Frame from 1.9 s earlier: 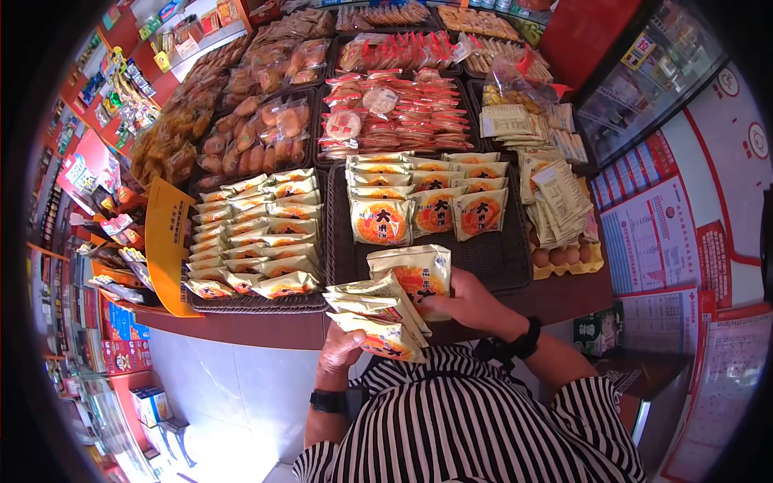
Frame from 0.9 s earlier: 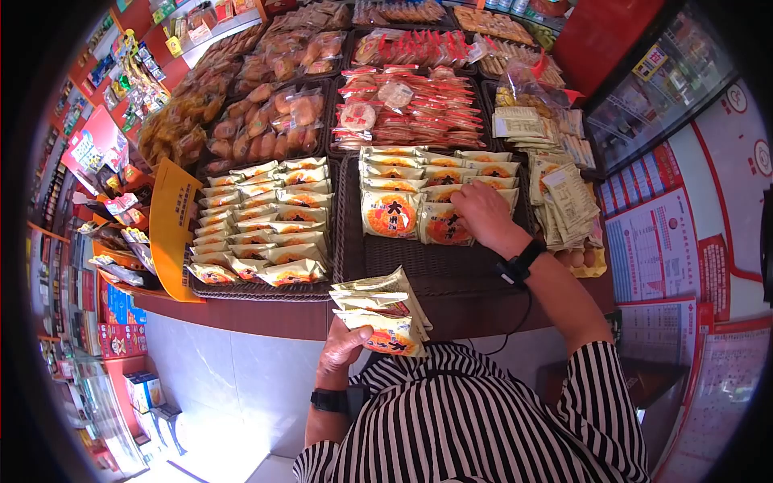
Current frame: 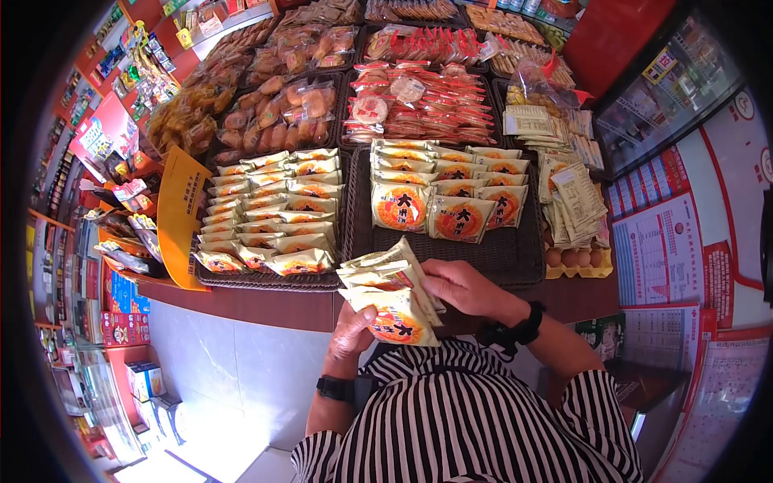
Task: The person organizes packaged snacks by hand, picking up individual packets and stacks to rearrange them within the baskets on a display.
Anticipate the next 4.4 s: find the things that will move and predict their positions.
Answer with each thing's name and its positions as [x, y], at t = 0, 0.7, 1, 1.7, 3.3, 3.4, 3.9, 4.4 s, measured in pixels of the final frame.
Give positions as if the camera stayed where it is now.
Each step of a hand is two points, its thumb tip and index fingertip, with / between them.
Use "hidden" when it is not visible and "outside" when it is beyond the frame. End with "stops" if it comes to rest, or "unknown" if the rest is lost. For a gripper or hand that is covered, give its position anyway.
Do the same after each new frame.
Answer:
cream and orange rice cracker packet: [393, 264] [409, 249] [429, 246] [392, 291] [397, 227] [398, 226] stops
cream and orange rice cracker packet: [384, 284] [394, 289] [381, 288] hidden [357, 286] [358, 285] [357, 279] [355, 273]
cream and orange rice cracker packet: [394, 318] [393, 332] [383, 328] [396, 342] [369, 322] [370, 322] [370, 318] [371, 313]
left hand: [371, 311]/[383, 276] [374, 321]/[392, 290] [361, 319]/[380, 287] [369, 314]/[377, 280] [360, 316]/[354, 289] [361, 315]/[355, 288] unknown
right hand: [421, 287]/[413, 284] [435, 266]/[435, 251] [452, 248]/[447, 230] [418, 330]/[409, 326] [402, 225]/[397, 215] [403, 225]/[395, 216] [404, 221]/[393, 198] [405, 251]/[407, 230]

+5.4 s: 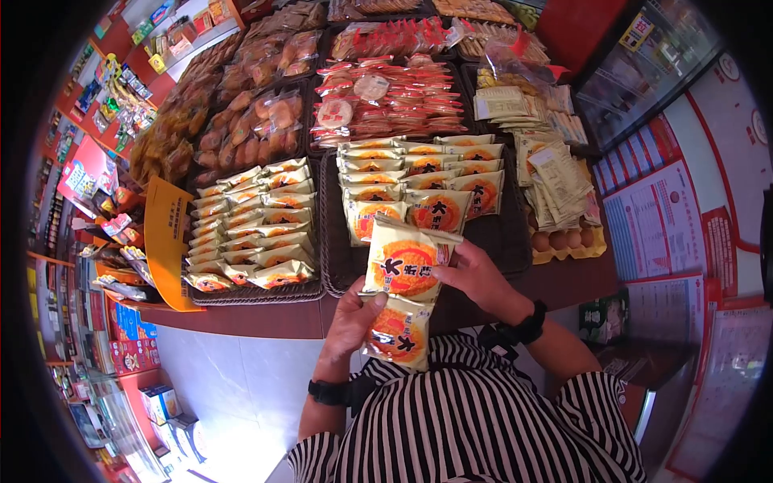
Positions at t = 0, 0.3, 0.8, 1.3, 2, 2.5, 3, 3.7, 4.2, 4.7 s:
cream and orange rice cracker packet: [408, 262] [454, 284] [511, 209] [483, 214] [481, 205] [485, 203] [478, 208] [481, 202] stops
cream and orange rice cracker packet: [397, 331] [406, 332] [435, 296] [445, 279] [447, 274] [446, 275] [441, 279] [422, 263] [406, 293] [419, 276]
left hand: [382, 294]/[387, 274] [414, 303]/[420, 289] [453, 259]/[457, 246] [458, 247]/[455, 243] [454, 240]/[453, 230] [454, 243]/[454, 231] [451, 243]/[450, 235] [392, 231]/[394, 229] [369, 293]/[365, 296] [380, 293]/[379, 290]
right hand: [435, 268]/[432, 241] [474, 277]/[471, 247] [526, 210]/[525, 197] [488, 213]/[482, 200] [492, 200]/[495, 182] [486, 230]/[488, 221] [486, 237]/[487, 229] [432, 272]/[420, 253] [428, 295]/[431, 279] [452, 272]/[449, 255]

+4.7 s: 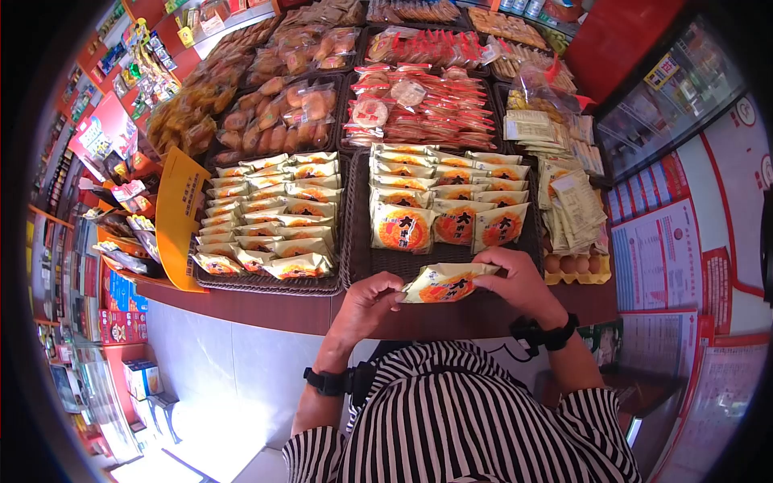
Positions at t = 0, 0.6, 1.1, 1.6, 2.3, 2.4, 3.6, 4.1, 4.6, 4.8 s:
cream and orange rice cracker packet: [444, 284] [458, 240] [460, 233] stops
left hand: [403, 296]/[403, 293] [423, 263]/[417, 256] [444, 261]/[448, 250] [440, 254]/[445, 245] [430, 249]/[433, 239] [429, 248]/[432, 238] [461, 259]/[468, 247] [463, 263]/[470, 250] [470, 264]/[475, 254] [472, 268]/[476, 257]
right hand: [477, 282]/[476, 266] [478, 236]/[479, 224] [478, 237]/[493, 216] [481, 231]/[494, 213] [471, 248]/[480, 251] [471, 248]/[480, 252] [485, 269]/[484, 242] [489, 267]/[487, 251] [492, 272]/[489, 254] [522, 251]/[525, 242]

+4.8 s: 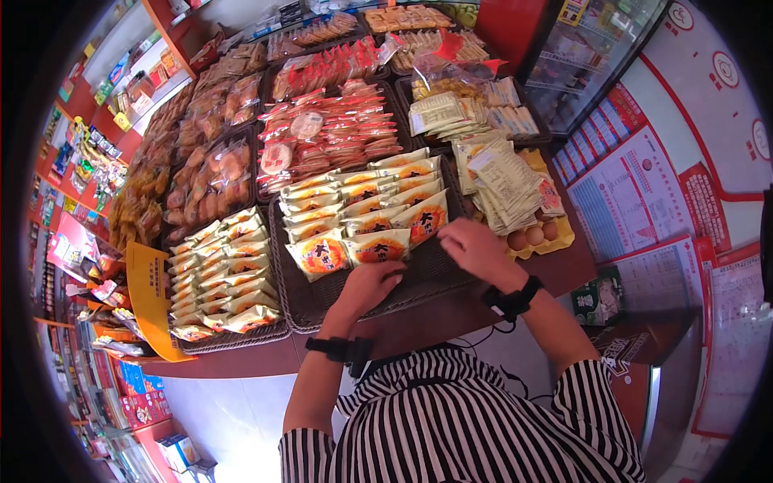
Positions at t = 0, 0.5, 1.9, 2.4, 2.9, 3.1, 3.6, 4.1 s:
cream and orange rice cracker packet: hidden [499, 174] [385, 249] [356, 325] [324, 326] [329, 279] [324, 273] [317, 278]
cream and orange rice cracker packet: [504, 179] [498, 169] [381, 302] [336, 339] [310, 357] [292, 357] [301, 354] [307, 350]
left hand: [400, 279]/[403, 267] [395, 293]/[396, 279] [379, 317]/[372, 281] [323, 356]/[323, 324] [302, 371]/[294, 346] [288, 370]/[283, 343] [289, 369]/[288, 348] [296, 365]/[292, 342]
right hand: [446, 248]/[447, 238] [491, 212]/[510, 167] [415, 281]/[395, 265] [369, 338]/[364, 325] [357, 312]/[350, 310] [363, 263]/[359, 258] [347, 260]/[348, 249] [349, 275]/[338, 252]

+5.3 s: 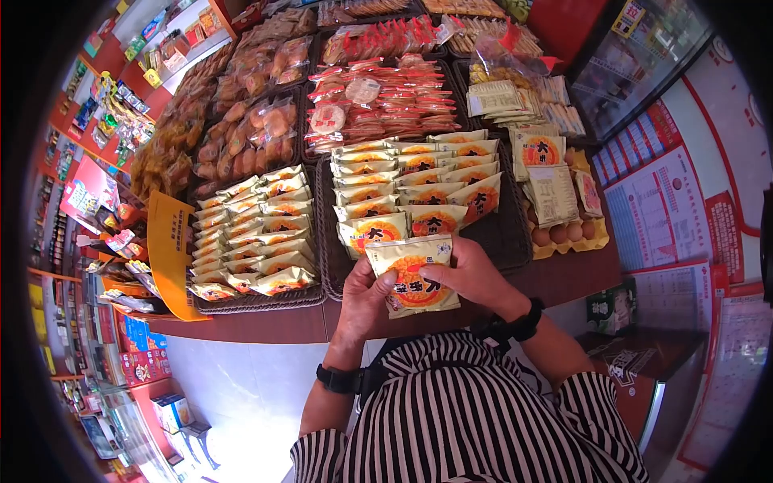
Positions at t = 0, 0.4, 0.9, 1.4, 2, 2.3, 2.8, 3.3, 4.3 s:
cream and orange rice cracker packet: [413, 275] [441, 274] [448, 275] [483, 230] [488, 225] [485, 218] stops
cream and orange rice cracker packet: [553, 194] [553, 194] [553, 194] [553, 194] [553, 194] [553, 194] [553, 194] [550, 190] [573, 203]
left hand: [392, 275]/[393, 250] [406, 265]/[399, 236] [409, 252]/[404, 249] [435, 227]/[431, 220] [463, 258]/[463, 246] [465, 248]/[467, 233] [464, 247]/[463, 232] [465, 251]/[466, 245] [469, 275]/[473, 264]
right hand: [420, 272]/[417, 249] [461, 281]/[460, 264] [485, 263]/[483, 260] [525, 218]/[519, 215] [514, 210]/[510, 210] [512, 207]/[509, 199] [506, 228]/[508, 216] [544, 214]/[563, 187] [585, 211]/[590, 198]

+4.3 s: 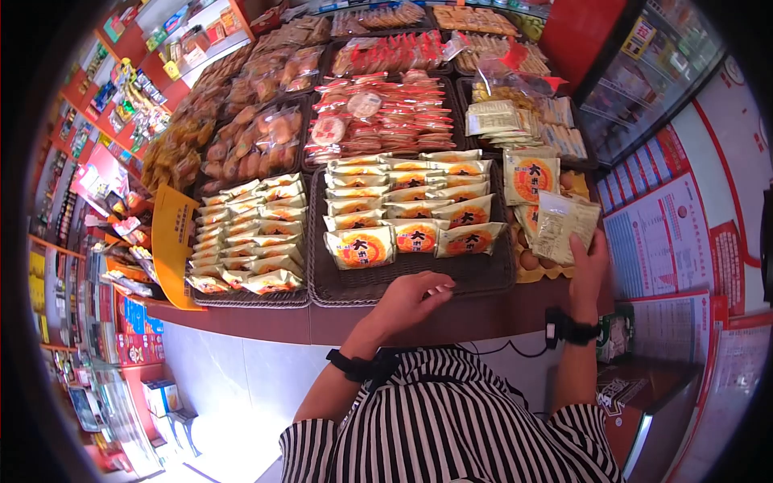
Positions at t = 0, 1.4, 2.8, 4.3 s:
cream and orange rice cracker packet: [564, 228] [420, 255] stops
small stack of cream and orange rice cracker packets: [531, 179] [531, 179] [531, 179] [553, 174]
left hand: [444, 293]/[450, 283] [383, 258]/[375, 259] [413, 269]/[411, 266] [401, 280]/[398, 277]
right hand: [571, 237]/[578, 224] [455, 255]/[457, 257] [462, 258]/[462, 258] [573, 174]/[574, 168]

